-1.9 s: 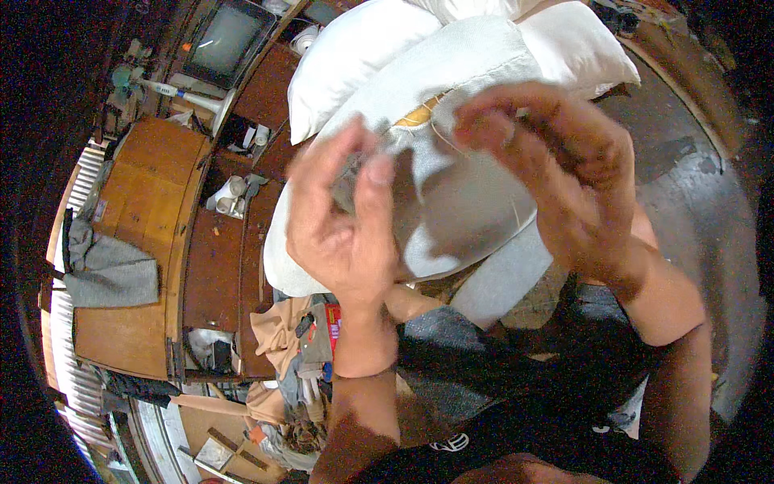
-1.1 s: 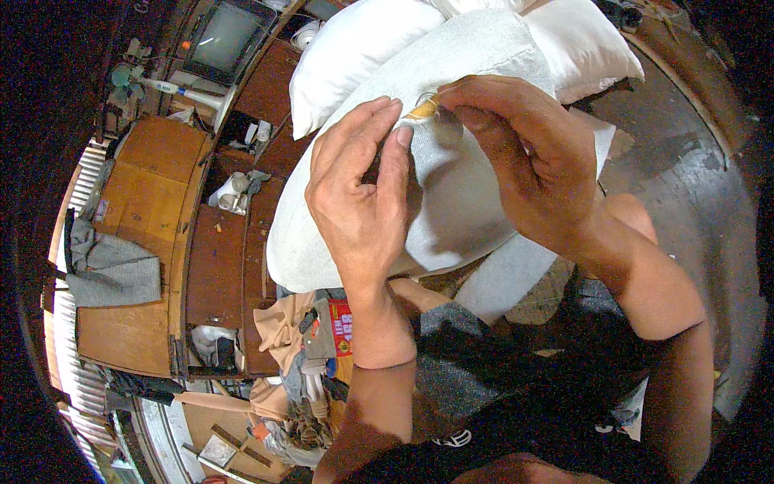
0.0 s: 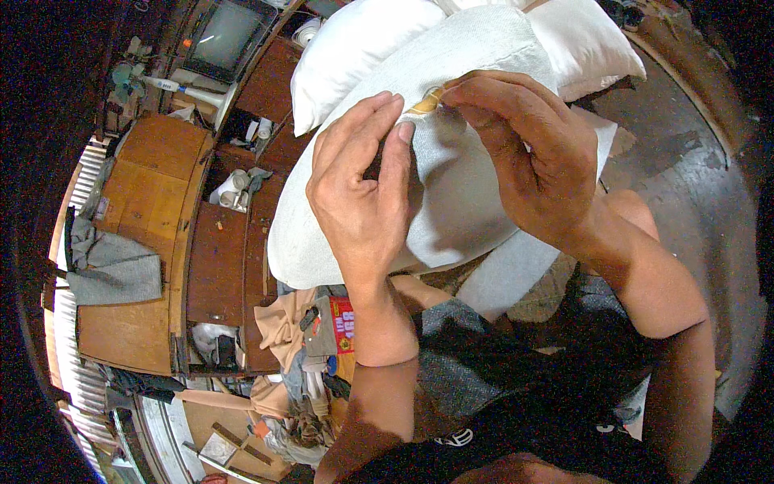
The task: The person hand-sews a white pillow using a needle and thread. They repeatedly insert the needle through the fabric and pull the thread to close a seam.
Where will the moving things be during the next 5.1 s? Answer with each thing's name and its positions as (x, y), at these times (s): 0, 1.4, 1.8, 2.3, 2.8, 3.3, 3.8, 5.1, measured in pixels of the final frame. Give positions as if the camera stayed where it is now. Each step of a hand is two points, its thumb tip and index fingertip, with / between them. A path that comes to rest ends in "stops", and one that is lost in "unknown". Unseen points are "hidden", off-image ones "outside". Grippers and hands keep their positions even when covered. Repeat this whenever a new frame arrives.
white textured pillow: (429, 160) (425, 160) (426, 159) (424, 159) (425, 160) (414, 165) (419, 164) (419, 160)
long needle with white thread: (445, 92) (461, 83) (460, 80) (455, 79) (441, 86) (329, 125) (363, 395) (415, 203)
left hand: (401, 127)/(395, 105) (400, 130)/(396, 114) (401, 129)/(399, 111) (398, 127)/(393, 109) (397, 114)/(388, 99) (292, 134)/(297, 132) (273, 422)/(275, 423) (380, 210)/(372, 198)
right hand: (481, 112)/(458, 94) (482, 71)/(458, 76) (481, 71)/(461, 73) (486, 64)/(456, 72) (474, 68)/(452, 78) (463, 86)/(450, 68) (479, 73)/(471, 61) (458, 226)/(433, 205)

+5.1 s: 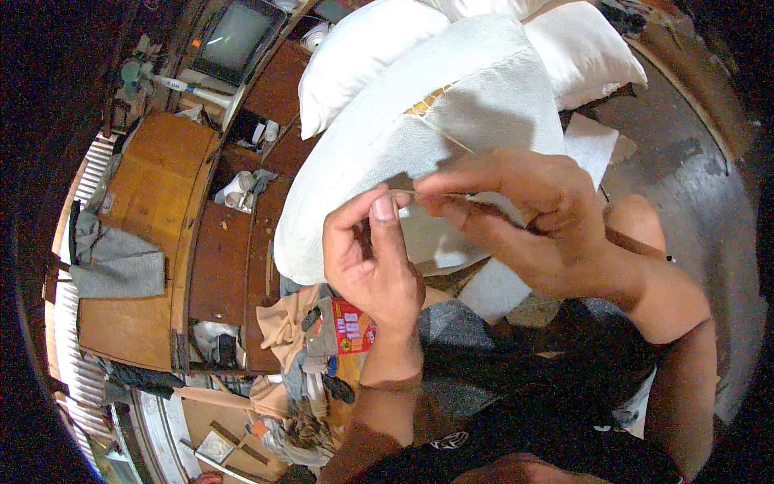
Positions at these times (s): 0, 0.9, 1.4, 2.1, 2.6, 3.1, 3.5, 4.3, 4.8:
white textured pillow: (417, 151) (436, 150) (436, 151) (437, 151) (437, 153) stops
long needle with white thread: (414, 192) (452, 78) (450, 79) (446, 88) (439, 92) (439, 94) stops
left hand: (382, 200)/(374, 189) (405, 132)/(400, 116) (409, 131)/(400, 120) (409, 131)/(397, 122) (407, 133)/(396, 123) (407, 134)/(396, 123) (409, 135)/(397, 124) (410, 137)/(399, 126) (412, 140)/(402, 127)
right hand: (454, 212)/(430, 192) (479, 81)/(461, 71) (474, 92)/(460, 75) (469, 98)/(458, 81) (462, 103)/(451, 90) (462, 108)/(450, 95) (461, 108)/(450, 95) (465, 107)/(455, 90) (469, 105)/(454, 92)

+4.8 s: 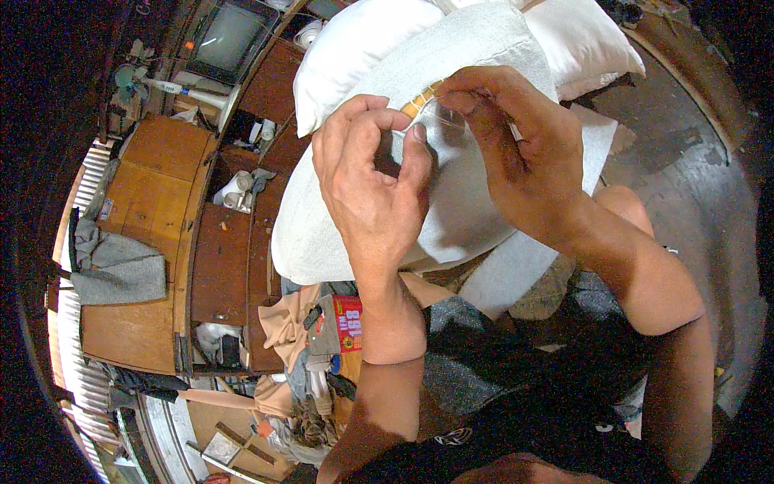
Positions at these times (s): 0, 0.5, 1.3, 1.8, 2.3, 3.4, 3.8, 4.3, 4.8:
white textured pillow: (439, 156) (439, 156) (439, 157) (441, 158) (447, 158) (435, 155) (414, 160) stops
long needle with white thread: (435, 94) (440, 92) (448, 85) (446, 87) (446, 90) (440, 92) (375, 129) (356, 137) (264, 344)
left hand: (412, 137)/(401, 124) (411, 136)/(400, 120) (411, 133)/(405, 119) (411, 133)/(405, 119) (417, 134)/(406, 119) (407, 131)/(407, 117) (370, 145)/(355, 125) (327, 147)/(322, 145) (190, 372)/(194, 372)
right hand: (471, 100)/(454, 87) (469, 97)/(453, 81) (463, 84)/(450, 80) (460, 89)/(451, 81) (464, 86)/(455, 85) (467, 70)/(449, 78) (462, 67)/(454, 66) (465, 77)/(457, 80) (462, 91)/(460, 82)

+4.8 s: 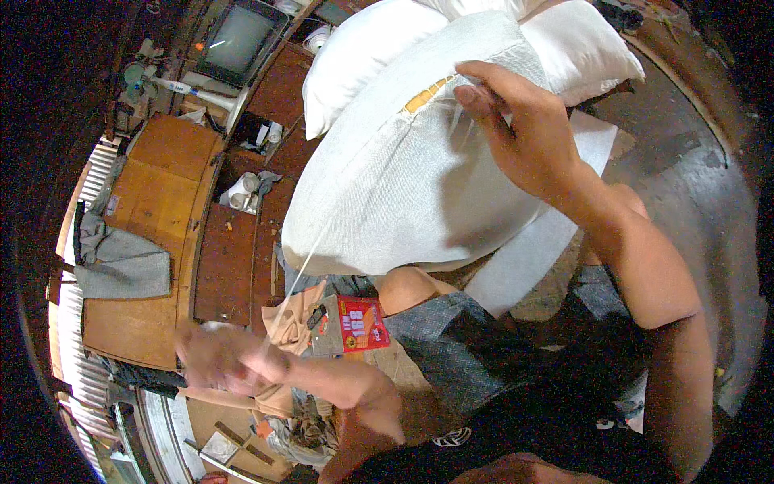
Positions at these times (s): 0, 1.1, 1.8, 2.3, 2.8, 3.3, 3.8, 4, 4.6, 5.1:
white textured pillow: (417, 160) (424, 154) (430, 155) (428, 155) (422, 158) (427, 163) (424, 162) (416, 167) (420, 166) (434, 164)
long needle with white thread: (269, 339) (367, 154) (310, 179) (311, 163) (396, 229) hidden hidden hidden hidden hidden
left hand: (193, 365)/(198, 365) (328, 109)/(362, 106) (256, 166)/(295, 168) (272, 143)/(302, 144) (390, 256)/(399, 239) (403, 151)/(390, 134) (393, 149)/(378, 136) (383, 164)/(370, 148) (390, 155)/(384, 145) (409, 143)/(399, 130)
right hand: (462, 96)/(460, 87) (455, 108)/(430, 59) (452, 122)/(431, 71) (462, 117)/(437, 60) (477, 117)/(441, 63) (480, 109)/(442, 71) (473, 113)/(442, 76) (471, 110)/(446, 87) (475, 95)/(453, 84) (470, 100)/(446, 87)

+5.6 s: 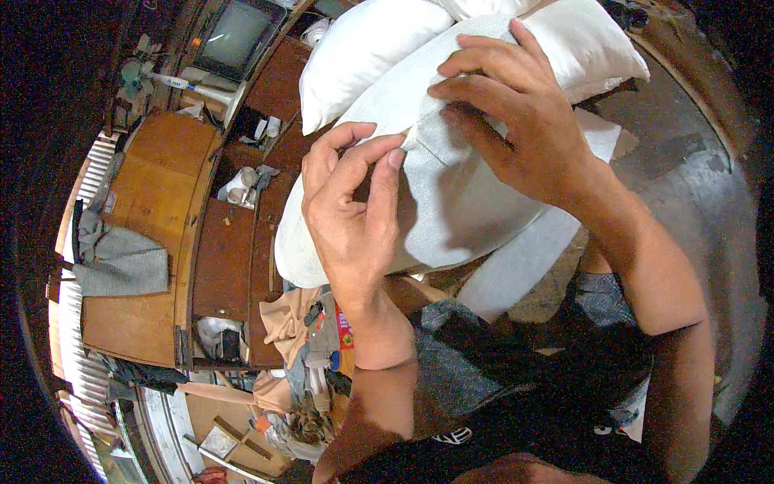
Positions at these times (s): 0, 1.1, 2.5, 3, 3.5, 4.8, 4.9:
white textured pillow: (423, 165) (415, 170) (429, 177) (437, 176) (430, 180) (429, 187) (428, 188)
long needle with white thread: hidden (432, 144) (707, 96) (477, 122) stops
left hand: (391, 157)/(389, 140) (385, 150)/(380, 139) (405, 157)/(390, 142) (427, 160)/(411, 144) (419, 164)/(408, 149) stops
right hand: (458, 114)/(436, 98) (451, 154)/(451, 141) unknown

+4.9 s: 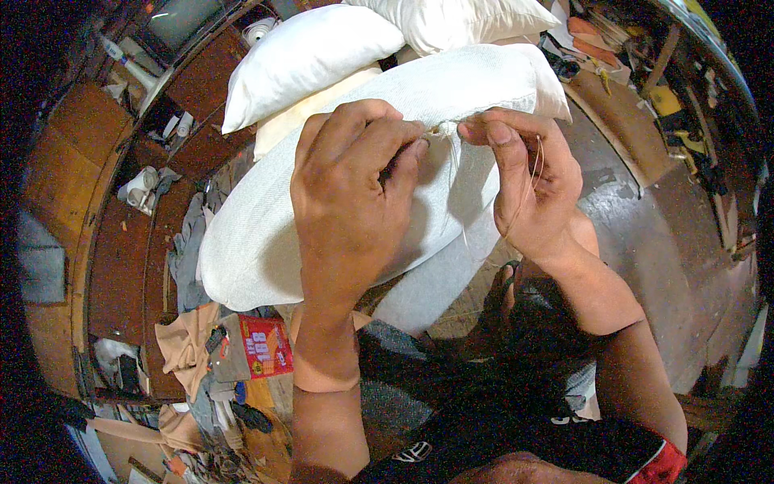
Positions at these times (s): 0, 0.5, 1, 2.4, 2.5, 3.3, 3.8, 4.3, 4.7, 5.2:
white textured pillow: (422, 179) (421, 181) (420, 180) (415, 178) (412, 179) (415, 180) (412, 177) (407, 173) (395, 168) (395, 168)
long needle with white thread: (474, 125) (472, 118) (469, 118) (466, 112) (466, 110) (464, 114) (455, 109) (431, 121) (376, 120) (142, 379)
left hand: (412, 148)/(410, 135) (412, 147)/(413, 133) (411, 142)/(409, 130) (409, 138)/(403, 121) (408, 139)/(402, 121) (407, 140)/(402, 126) (403, 141)/(399, 129) (386, 136)/(386, 125) (334, 123)/(335, 122) (87, 382)/(76, 356)
right hand: (495, 128)/(484, 124) (499, 117)/(482, 115) (489, 125)/(480, 121) (489, 115)/(472, 111) (494, 109)/(472, 107) (489, 112)/(467, 111) (487, 99)/(458, 104) (473, 101)/(449, 111) (459, 119)/(448, 89) (464, 124)/(457, 78)

